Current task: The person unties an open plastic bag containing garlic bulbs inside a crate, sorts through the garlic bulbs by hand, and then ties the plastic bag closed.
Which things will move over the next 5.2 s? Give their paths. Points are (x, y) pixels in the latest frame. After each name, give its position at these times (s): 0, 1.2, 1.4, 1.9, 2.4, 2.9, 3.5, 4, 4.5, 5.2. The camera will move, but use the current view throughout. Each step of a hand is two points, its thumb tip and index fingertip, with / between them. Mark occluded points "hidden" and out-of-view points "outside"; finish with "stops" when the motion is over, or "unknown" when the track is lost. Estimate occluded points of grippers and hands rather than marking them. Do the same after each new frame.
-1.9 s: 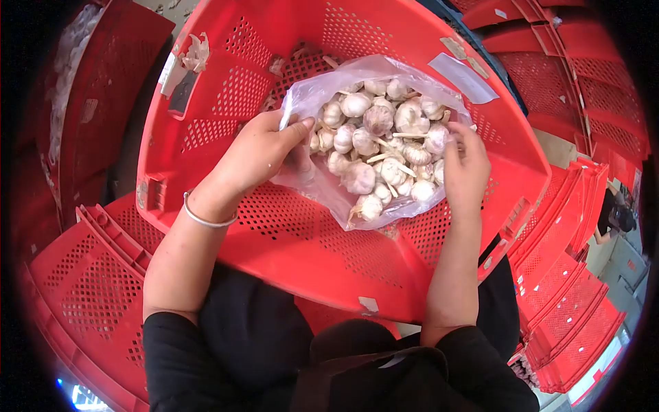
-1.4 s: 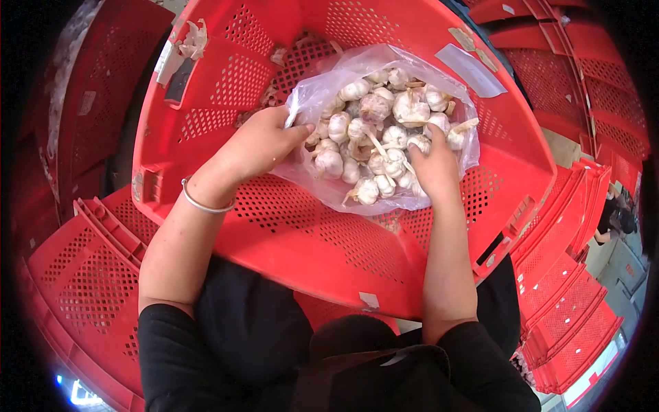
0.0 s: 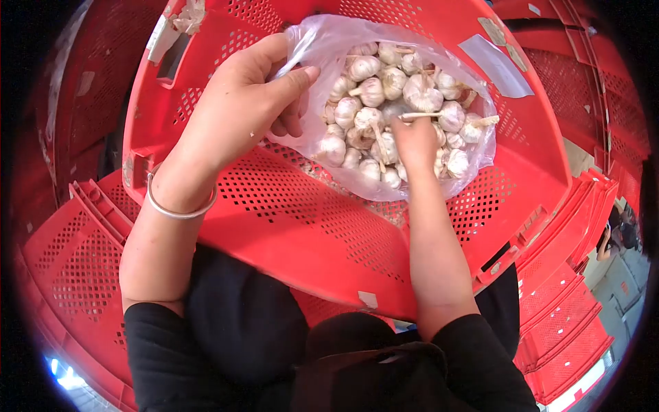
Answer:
translucent plastic bag of garlic: (391, 111) (414, 111) (393, 111) (399, 123) (481, 248) (349, 196) (249, 141) (304, 110) (337, 102) (344, 103)
left hand: (311, 73)/(313, 75) (338, 96)/(335, 81) (320, 103)/(321, 78) (314, 128)/(319, 111) (337, 152)/(325, 128) (184, 159)/(168, 144) (339, 132)/(350, 98) (297, 120)/(280, 110) (298, 114)/(293, 110) (266, 162)/(263, 164)
right hand: (393, 115)/(405, 120) (312, 137)/(304, 110) (433, 148)/(435, 129) (477, 168)/(477, 158) (568, 255)/(566, 258) (565, 178)/(588, 94) (248, 162)/(207, 99) (335, 141)/(325, 110) (350, 16)/(327, 58) (407, 30)/(403, 42)

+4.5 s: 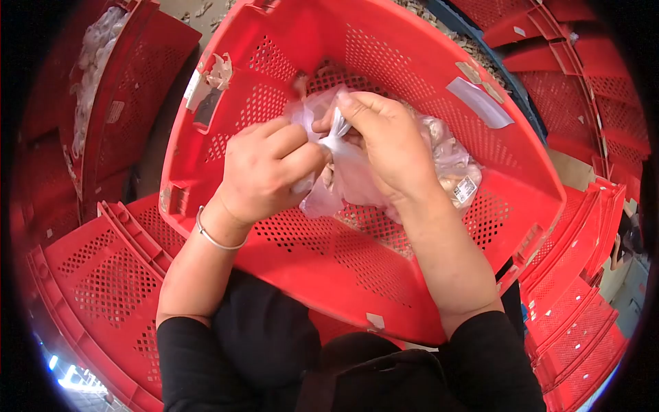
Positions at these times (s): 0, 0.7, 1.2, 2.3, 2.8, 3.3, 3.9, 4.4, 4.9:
translucent plastic bag of garlic: (340, 157) (345, 149) (351, 149) (359, 146) (339, 149) (353, 148) (377, 204) hidden (169, 394)
translucent plastic bag of garlic: (445, 165) (445, 165) (445, 165) (445, 165) (445, 165) (449, 175) (450, 203) (416, 214) (422, 211)
left hand: (312, 165)/(308, 163) (286, 200)/(283, 202) (297, 151)/(316, 163) (328, 149)/(331, 142) (315, 196)/(315, 190) (336, 184)/(339, 147) (356, 298)/(322, 257) unknown
right hand: (346, 88)/(331, 123) (400, 80)/(398, 92) (387, 99)/(381, 114) (332, 137)/(313, 109) (363, 120)/(363, 119) (430, 185)/(447, 164) (437, 211)/(440, 204) (428, 212)/(423, 204) (434, 212)/(426, 205)

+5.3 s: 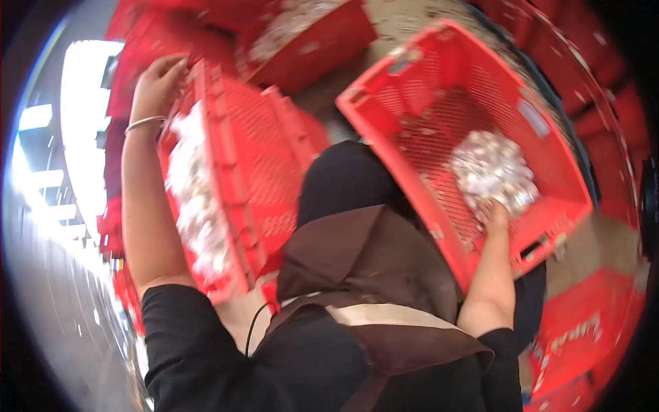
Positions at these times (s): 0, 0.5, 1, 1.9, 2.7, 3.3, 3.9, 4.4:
translucent plastic bag of garlic: (492, 175) (505, 166) (502, 163) (462, 135) (468, 137) (467, 137) (471, 138) (482, 143)
left hand: (184, 61)/(186, 59) (491, 154)/(500, 156) (492, 167)/(493, 164) (451, 146)/(453, 140) (456, 147)/(458, 141) (453, 145)/(456, 141) (452, 143)/(454, 140) (449, 140)/(455, 140)
right hand: (492, 197)/(487, 196) (505, 191)/(507, 187) (497, 177)/(500, 176) (456, 147)/(460, 146) (459, 148)/(463, 145) (462, 147)/(466, 148) (465, 147)/(470, 149) (469, 146)/(472, 147)

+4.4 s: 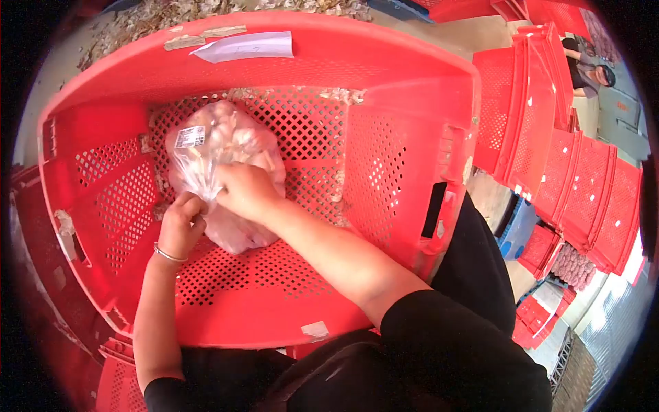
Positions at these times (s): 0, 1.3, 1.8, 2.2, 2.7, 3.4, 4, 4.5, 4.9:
translucent plastic bag of garlic: (227, 170) (212, 181) (213, 183) (203, 181) (190, 194) (193, 201) (217, 174) (206, 179) (177, 202)
left hand: (198, 220)/(202, 213) (185, 213)/(191, 204) (184, 206)/(182, 196) (156, 216)/(165, 217) (124, 217)/(140, 211) (94, 237)/(89, 216) (171, 173)/(164, 145) (141, 213)/(130, 183) (134, 234)/(123, 203)
right hand: (220, 189)/(224, 182) (228, 219)/(216, 200) (230, 216)/(231, 222) (271, 111)/(270, 128) (162, 206)/(162, 192) (298, 158)/(314, 159) (281, 153)/(286, 112) (309, 128)/(300, 117) (257, 133)/(241, 127)

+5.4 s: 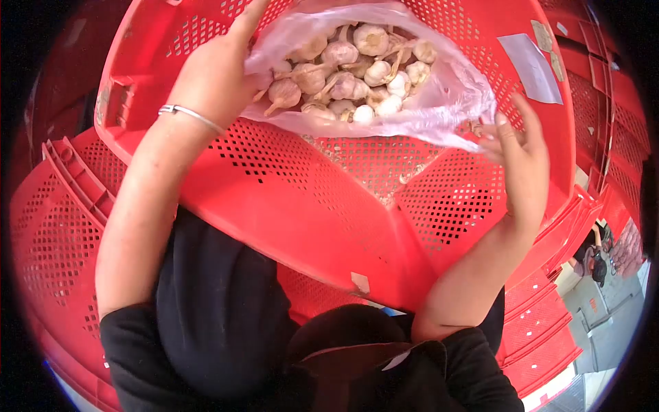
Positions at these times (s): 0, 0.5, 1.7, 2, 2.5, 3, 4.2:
translucent plastic bag of garlic: (355, 77) (346, 71) (379, 73) (373, 67) (391, 65) (393, 62) (410, 58)
white garlic bulb with stem: hidden hidden (342, 50) (347, 54) (376, 78) (374, 70) (377, 62)
left hand: (250, 69)/outside (274, 1)/(281, 25) (332, 50)/(303, 9) (333, 41)/(303, 4) (380, 79)/(374, 81) (341, 35)/(372, 83) (388, 83)/(387, 33)
right hand: (503, 115)/(506, 102) (356, 125)/(353, 119) (337, 57)/(356, 38) (332, 63)/(352, 42) (360, 104)/(379, 63) (376, 99)/(384, 43) (394, 88)/(387, 49)

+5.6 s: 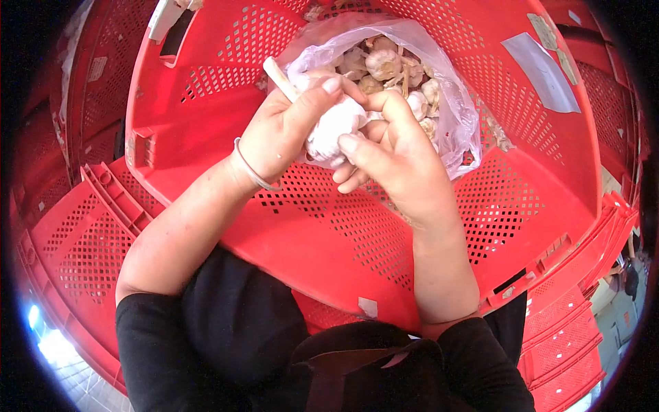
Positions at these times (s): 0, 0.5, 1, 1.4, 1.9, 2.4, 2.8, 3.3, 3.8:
translucent plastic bag of garlic: (381, 98) (380, 98) (381, 98) (380, 97) (380, 103) (358, 100) (325, 101) (355, 98) (372, 101)
white garlic bulb with stem: (335, 126) (335, 131) (337, 128) (340, 123) (366, 87) (366, 87) (366, 87) hidden hidden
left hand: (330, 76)/(358, 98) (334, 90)/(355, 107) (334, 82)/(358, 98) (332, 72)/(359, 99) (328, 121)/(339, 90) (301, 102)/(297, 61) (266, 102)/(268, 53) (288, 67)/(285, 21) (270, 87)/(270, 64)
right hand: (346, 141)/(351, 105) (339, 144)/(348, 111) (359, 143)/(361, 107) (399, 140)/(398, 122) (611, 172)/(610, 183) (358, 151)/(344, 138) (412, 125)/(420, 109) (367, 75)/(370, 57) (443, 124)/(449, 109)

